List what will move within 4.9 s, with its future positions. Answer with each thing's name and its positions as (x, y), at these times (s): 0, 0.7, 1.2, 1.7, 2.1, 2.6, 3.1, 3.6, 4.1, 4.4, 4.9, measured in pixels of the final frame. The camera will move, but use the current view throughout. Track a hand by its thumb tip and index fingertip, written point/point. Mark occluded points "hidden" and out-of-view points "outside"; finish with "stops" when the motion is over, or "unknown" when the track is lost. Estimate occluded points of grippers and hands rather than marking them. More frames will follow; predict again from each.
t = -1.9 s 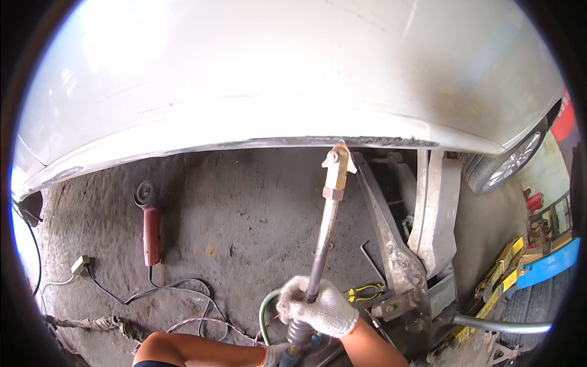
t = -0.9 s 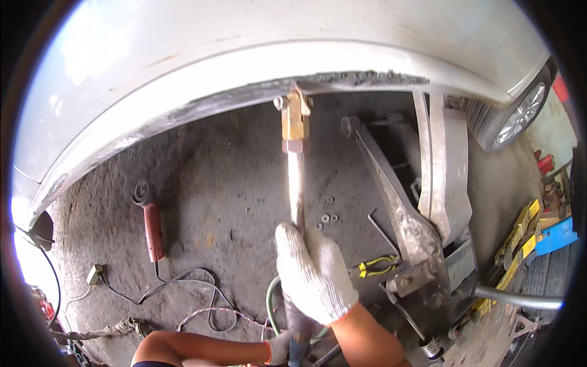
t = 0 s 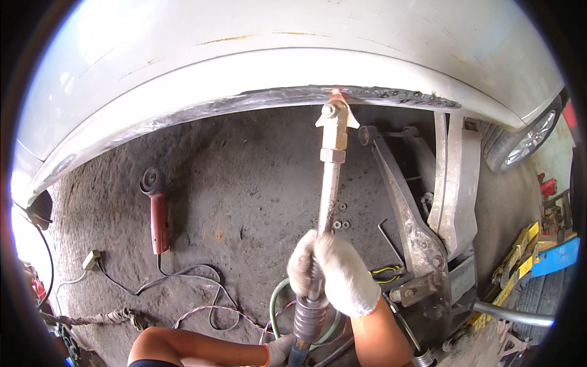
slide-hammer dent puller welding gun with blue grip: (325, 229) (323, 239) (320, 246) (321, 221) (327, 241) (307, 231) (347, 237) (336, 225) (333, 240) (331, 250) (335, 239)
left hand: (295, 337)/(303, 343) (297, 337)/(304, 343) (290, 339)/(297, 346) (293, 335)/(298, 344) (302, 333)/(305, 344) (282, 325)/(290, 335) (302, 345)/(307, 344) (302, 340)/(312, 344) (307, 347)/(311, 346) (316, 354)/(318, 355) (308, 341)/(318, 341)
right hand: (312, 239)/(299, 264) (292, 284)/(299, 277) (329, 259)/(309, 278) (321, 234)/(302, 261) (288, 262)/(300, 265) (327, 223)/(311, 260) (346, 244)/(339, 263) (342, 245)/(335, 258) (314, 300)/(319, 293) (318, 321)/(324, 315) (321, 310)/(331, 303)

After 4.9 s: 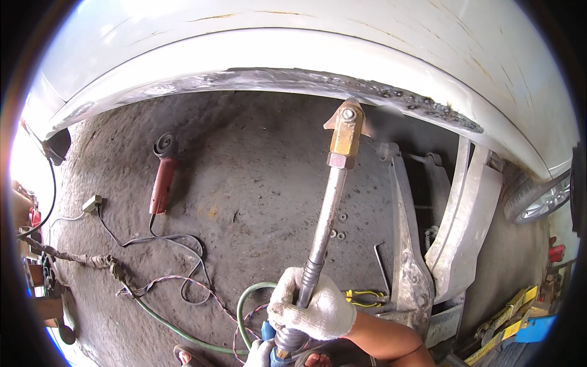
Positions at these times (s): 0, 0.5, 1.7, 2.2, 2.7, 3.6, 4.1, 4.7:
slide-hammer dent puller welding gun with blue grip: (319, 246) (311, 244) (304, 247) (302, 242) (301, 235) (297, 249) (223, 323) (120, 285)
yellow and black pliers: (360, 297) (360, 297) (360, 297) (360, 297) (360, 297) (360, 297) (360, 297) (344, 307)
left hand: (266, 340)/(277, 343) (268, 345)/(272, 348) (254, 333)/(261, 327) (251, 330)/(257, 329) (245, 327)/(251, 326) (247, 329)/(245, 329) (257, 313)/(254, 310) (112, 242)/(107, 265)
right hand: (271, 310)/(284, 306) (261, 306)/(273, 303) (249, 303)/(259, 297) (245, 294)/(260, 289) (241, 281)/(254, 279) (251, 300)/(253, 302) (234, 352)/(240, 323) (339, 309)/(353, 296)

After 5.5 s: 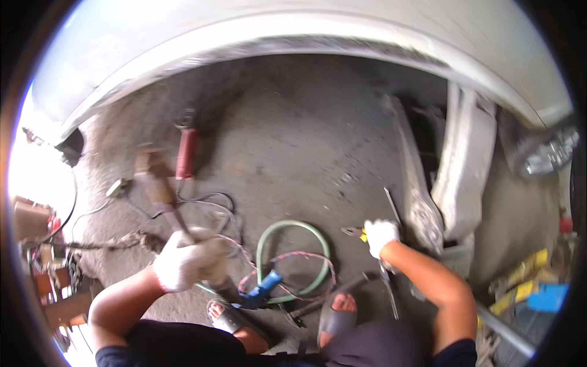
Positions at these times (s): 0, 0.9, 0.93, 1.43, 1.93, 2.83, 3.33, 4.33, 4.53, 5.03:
slide-hammer dent puller welding gun with blue grip: (194, 252) (215, 324) (203, 327) (185, 333) (217, 335) (187, 271) (200, 285) (327, 189) (327, 180) (323, 182)
yellow and black pliers: (364, 235) (250, 334) (249, 332) (216, 343) outside (208, 253) (357, 209) (375, 208) stops
left hand: (224, 246)/(208, 266) (224, 359)/(257, 338) (214, 364)/(254, 346) outside/(243, 364) (223, 362)/(249, 357) (219, 295)/(230, 282) (227, 319)/(240, 300) (260, 275)/(256, 278) (263, 271)/(257, 272) (267, 269)/(259, 270)
right hand: (373, 238)/(374, 229) (321, 306)/(296, 268) (319, 303)/(290, 266) (287, 304)/(254, 241) (285, 358)/(278, 325) (241, 298)/(253, 278) (346, 231)/(351, 204) (318, 158)/(320, 184) (337, 146)/(316, 175) unknown

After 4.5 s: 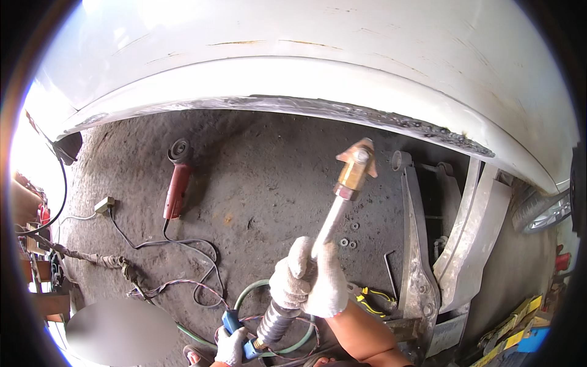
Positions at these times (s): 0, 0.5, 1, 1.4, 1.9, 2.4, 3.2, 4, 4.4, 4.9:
slide-hammer dent puller welding gun with blue grip: (317, 252) (315, 241) (311, 240) (308, 238) (302, 239) (307, 241) (308, 264) (317, 245) (308, 246) (308, 260)
left hand: (243, 328)/(237, 326) (247, 326)/(240, 323) (250, 328)/(243, 325) (246, 329)/(243, 326) (242, 327)/(246, 328) (245, 326)/(239, 324) (259, 338)/(258, 330) (256, 335)/(251, 326) (246, 327)/(253, 326) (251, 334)/(253, 327)

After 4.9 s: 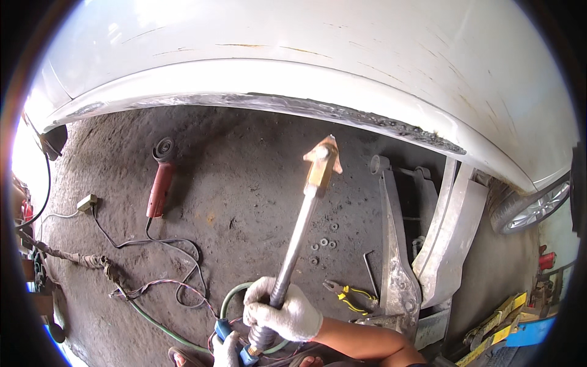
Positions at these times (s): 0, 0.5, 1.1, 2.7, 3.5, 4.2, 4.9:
slide-hammer dent puller welding gun with blue grip: (291, 257) (302, 251) (289, 245) (281, 243) (298, 251) (279, 231) (273, 238)
left hand: (235, 333)/(236, 327) (235, 334)/(235, 327) (234, 334)/(230, 329) (224, 332)/(226, 330) (232, 338)/(228, 329) (226, 333)/(220, 328) (225, 331)/(223, 329)
right hand: (250, 310)/(248, 305) (259, 306)/(260, 299) (245, 306)/(244, 298) (232, 279)/(233, 270) (316, 226)/(295, 284) (271, 221)/(253, 261) (241, 241)/(240, 265)

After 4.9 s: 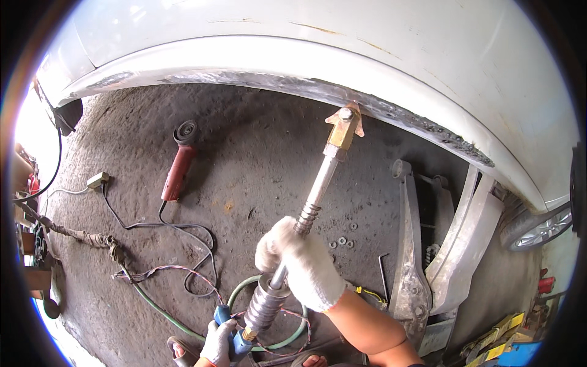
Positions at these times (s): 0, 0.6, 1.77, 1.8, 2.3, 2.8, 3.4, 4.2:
slide-hammer dent puller welding gun with blue grip: (300, 232) (308, 259) (296, 235) (296, 234) (292, 232) (282, 229) (292, 238) (294, 230)
left hand: (234, 323)/(231, 320) (239, 324)/(236, 317) (232, 323)/(226, 317) (232, 323)/(225, 316) (229, 319)/(226, 316) (229, 320)/(224, 316) (230, 323)/(227, 317) (228, 321)/(220, 313)
right hand: (278, 232)/(272, 257) (250, 308)/(251, 301) (241, 286)/(242, 277) (241, 285)/(242, 275) (251, 261)/(249, 252) (254, 235)/(253, 228) (244, 291)/(246, 286) (239, 282)/(240, 273)

